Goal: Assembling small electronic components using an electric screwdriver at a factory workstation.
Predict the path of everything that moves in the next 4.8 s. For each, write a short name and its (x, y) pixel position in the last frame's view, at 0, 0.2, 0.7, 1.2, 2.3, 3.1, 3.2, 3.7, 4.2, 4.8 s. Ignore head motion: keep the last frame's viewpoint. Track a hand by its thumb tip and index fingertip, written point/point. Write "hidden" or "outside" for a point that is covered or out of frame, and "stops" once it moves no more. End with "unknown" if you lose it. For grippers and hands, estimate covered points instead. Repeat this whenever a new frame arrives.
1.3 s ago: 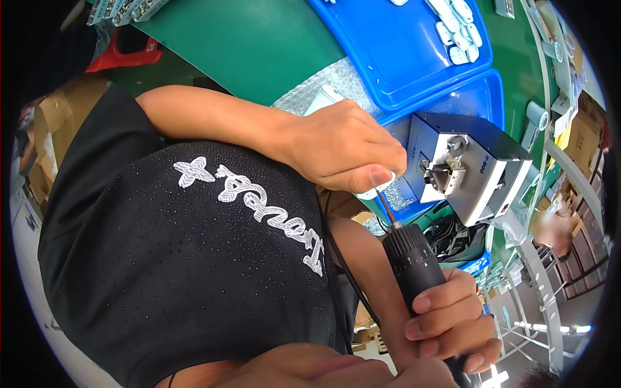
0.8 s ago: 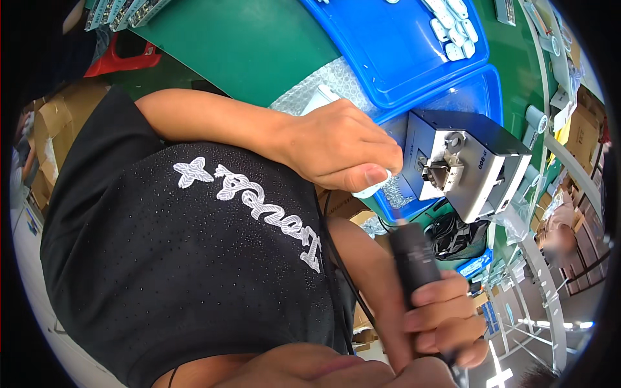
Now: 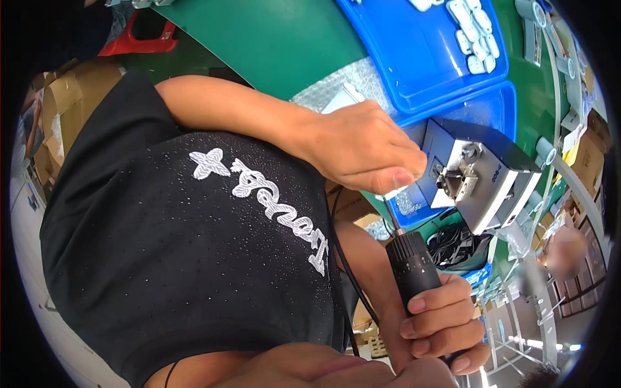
black electric screwdriver: (423, 293) (418, 297) (531, 216) outside (417, 183) (421, 301) (425, 311) (434, 285) (493, 256) (423, 290)
light blue handheld fan: (367, 145) (366, 144) (539, 43) stops
light blue handheld fan: hidden hidden hidden outside (362, 126) (361, 148) (367, 151) (368, 154) (374, 151) (371, 147)
small pale blue end cap: hidden hidden hidden hidden (379, 158) (383, 180) (390, 183) (390, 186) (397, 182) (396, 183)
left hand: (404, 180)/(399, 173) (405, 179)/(399, 174) (511, 54)/(516, 26) unknown
right hand: outside/(458, 363) (398, 385)/(452, 362) (547, 255)/(565, 173) outside/(451, 5) (395, 153)/(445, 143) outside/(468, 358) outside/(464, 385) (468, 375)/(488, 360) (502, 328)/(528, 250) (412, 387)/(461, 362)

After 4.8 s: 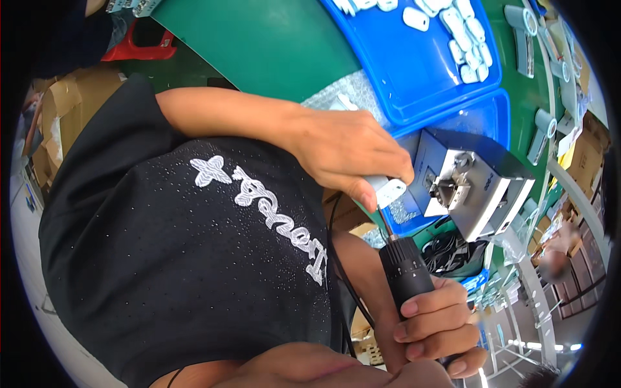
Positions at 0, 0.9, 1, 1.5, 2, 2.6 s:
black electric screwdriver: (415, 296) (421, 7) (416, 2) outside (471, 203) (484, 265)
light blue handheld fan: hidden hidden hidden outside (311, 87) (370, 161)
small pale blue end cap: (390, 192) hidden hidden hidden (376, 184) (379, 184)
right hand: outside/(453, 365) (416, 30)/(441, 19) (414, 26)/(436, 12) (414, 10)/outside (417, 155)/(480, 138) (490, 335)/(516, 258)

